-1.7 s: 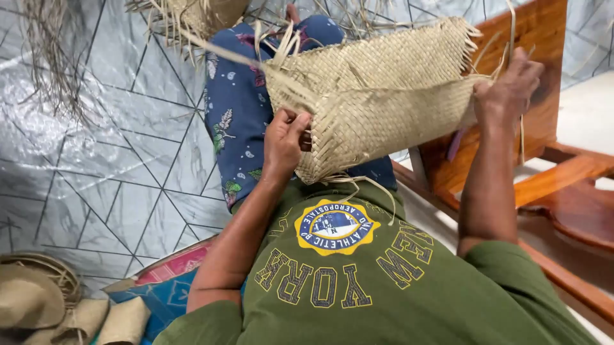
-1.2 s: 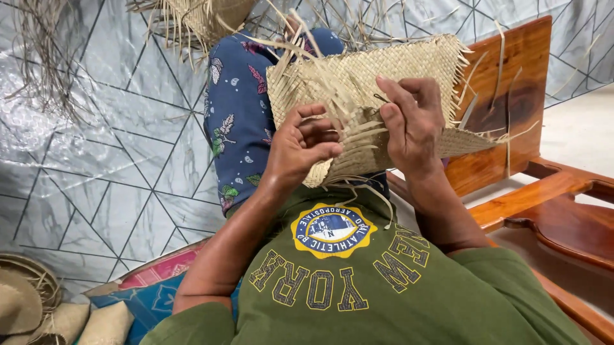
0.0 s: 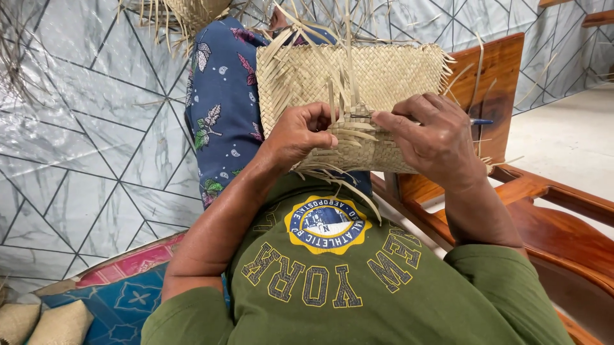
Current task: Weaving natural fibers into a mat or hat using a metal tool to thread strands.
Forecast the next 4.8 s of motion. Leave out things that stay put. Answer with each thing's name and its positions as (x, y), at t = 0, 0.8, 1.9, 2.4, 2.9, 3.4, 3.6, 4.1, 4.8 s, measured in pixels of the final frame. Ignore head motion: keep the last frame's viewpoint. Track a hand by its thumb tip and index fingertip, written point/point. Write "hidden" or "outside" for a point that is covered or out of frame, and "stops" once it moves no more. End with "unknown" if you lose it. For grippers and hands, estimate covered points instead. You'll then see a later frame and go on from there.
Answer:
metal threading tool with blue handle: (422, 119) (431, 127) (391, 113) (385, 122) (381, 131) (370, 137) (369, 137) (370, 138) (386, 140)
left hand: (338, 145)/(336, 126) (342, 125)/(342, 123) (338, 105)/(329, 97) (337, 117)/(324, 108) (329, 116)/(324, 112) (318, 129)/(316, 126) (315, 130)/(316, 127) (320, 129)/(318, 124) (327, 132)/(324, 126)
right hand: (396, 115)/(378, 118) (392, 120)/(378, 123) (366, 108)/(363, 107) (367, 116)/(363, 115) (364, 123)/(359, 121) (355, 131)/(353, 127) (353, 131)/(351, 127) (355, 130)/(353, 127) (361, 134)/(356, 133)

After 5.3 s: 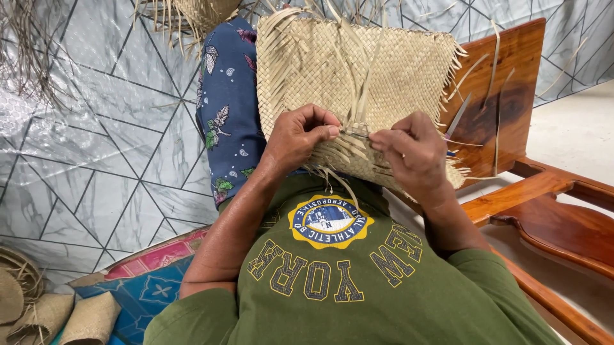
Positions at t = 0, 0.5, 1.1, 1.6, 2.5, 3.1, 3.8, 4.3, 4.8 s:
metal threading tool with blue handle: (398, 143) (402, 138) (397, 137) (399, 132) (395, 134) (389, 123) (387, 124) (387, 114) (388, 115)
left hand: (336, 131)/(333, 124) (346, 135)/(343, 122) (344, 134)/(340, 126) (343, 130)/(332, 125) (336, 123)/(331, 127) (351, 139)/(339, 113) (346, 128)/(338, 120) (342, 129)/(342, 123) (346, 139)/(343, 121)
right hand: (379, 134)/(376, 134) (383, 132)/(374, 132) (390, 128)/(379, 130) (393, 122)/(381, 123) (361, 129)/(359, 126) (365, 119)/(367, 123) (361, 126)/(371, 123) (361, 118)/(375, 122) (361, 115)/(373, 120)

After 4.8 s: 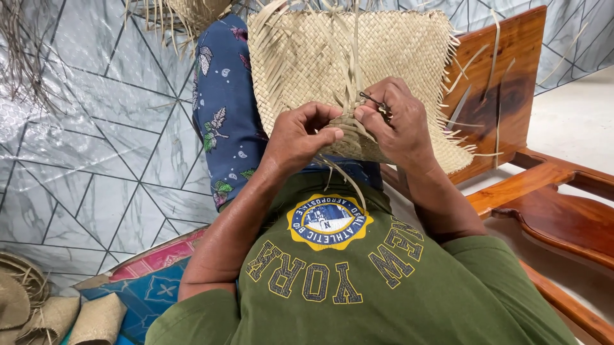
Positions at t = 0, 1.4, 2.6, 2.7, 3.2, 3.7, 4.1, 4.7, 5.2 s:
woven straw mat: (349, 88) (352, 86) (355, 80) (353, 81) (354, 80) (359, 77) (356, 78) (353, 77) (352, 73)
metal threading tool with blue handle: (384, 109) (382, 111) (393, 120) (393, 119) (393, 107) (409, 125) (386, 115) (406, 98) (390, 110)
left hand: (342, 136)/(339, 118) (342, 117)/(333, 118) (337, 110)/(328, 107) (335, 110)/(327, 109) (314, 76)/(324, 96) (330, 109)/(328, 93) (340, 106)/(335, 103) (301, 75)/(309, 79) (325, 94)/(320, 81)
right hand: (356, 111)/(369, 115) (349, 104)/(363, 112) (359, 103)/(374, 116) (359, 103)/(373, 113) (361, 100)/(380, 83) (375, 102)/(383, 103) (347, 99)/(364, 111) (367, 96)/(395, 69) (349, 98)/(360, 104)

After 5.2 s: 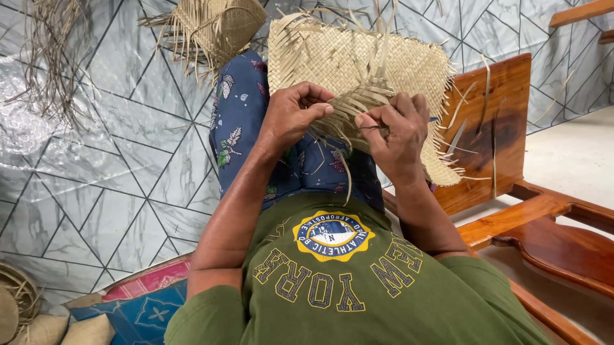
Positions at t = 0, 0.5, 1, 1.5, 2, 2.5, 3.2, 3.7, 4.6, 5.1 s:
woven straw mat: (359, 92) (360, 90) (360, 91) (361, 91) (366, 80) (384, 72) (379, 123) (362, 117) (346, 108) (348, 108)
metal threading tool with blue handle: (391, 125) (391, 121) (381, 121) (382, 120) (424, 111) (450, 107) (415, 128) (389, 144) (369, 140) (363, 146)
left hand: (333, 110)/(330, 98) (340, 120)/(334, 110) (330, 112)/(326, 109) (338, 110)/(333, 108) (252, 94)/(245, 88) (267, 112)/(259, 99) (369, 148)/(367, 132) (333, 147)/(328, 133) (330, 141)/(323, 137) (325, 143)/(319, 141)
right hand: (355, 111)/(365, 118) (365, 111)/(367, 115) (357, 110)/(362, 116) (354, 107)/(363, 114) (391, 109)/(405, 101) (415, 96)/(440, 81) (440, 130)/(485, 107) (360, 131)/(368, 131) (342, 129)/(350, 136) (338, 132)/(345, 139)

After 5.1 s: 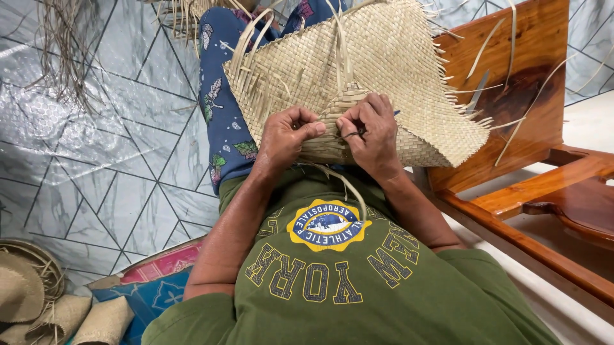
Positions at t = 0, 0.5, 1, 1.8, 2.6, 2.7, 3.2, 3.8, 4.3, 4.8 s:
woven straw mat: (347, 88) (360, 84) (370, 85) (365, 92) (360, 92) (360, 93) (360, 92) (362, 89) (355, 88) (354, 87)
metal threading tool with blue handle: (365, 128) (387, 121) (386, 124) (409, 130) (377, 129) (375, 130) (378, 132) (394, 120) (383, 126) (383, 128)
left hand: (325, 128)/(319, 126) (331, 128)/(326, 116) (334, 123)/(326, 119) (327, 133)/(316, 126) (331, 132)/(327, 126) (331, 131)/(327, 127) (338, 127)/(334, 124) (327, 135)/(325, 124) (340, 131)/(334, 127) (333, 105)/(329, 122)
right hand: (337, 116)/(346, 122) (357, 115)/(363, 116) (355, 118)/(354, 112) (389, 116)/(388, 119) (350, 118)/(364, 124) (347, 121)/(362, 123) (348, 120)/(363, 124) (361, 104)/(373, 118) (350, 120)/(361, 123) (350, 127)/(370, 130)

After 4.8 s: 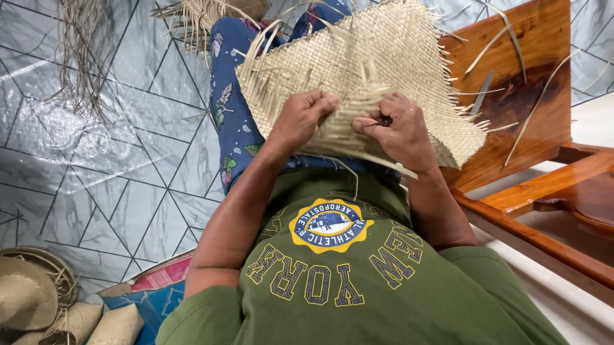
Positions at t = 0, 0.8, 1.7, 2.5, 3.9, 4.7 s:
woven straw mat: (355, 82) (352, 82) (377, 64) (378, 68) (385, 83) (362, 50)
metal threading tool with blue handle: (386, 122) (381, 122) (485, 86) (497, 94) (391, 112) hidden
left hand: (335, 100)/(331, 117) (331, 121)/(330, 115) (311, 89)/(309, 83) (326, 63)/(324, 60) (351, 123)/(345, 113) (344, 121)/(349, 107)
right hand: (353, 122)/(372, 125) (351, 120)/(362, 123) (449, 79)/(472, 63) (463, 82)/(488, 72) (363, 107)/(372, 105) (427, 102)/(439, 81)

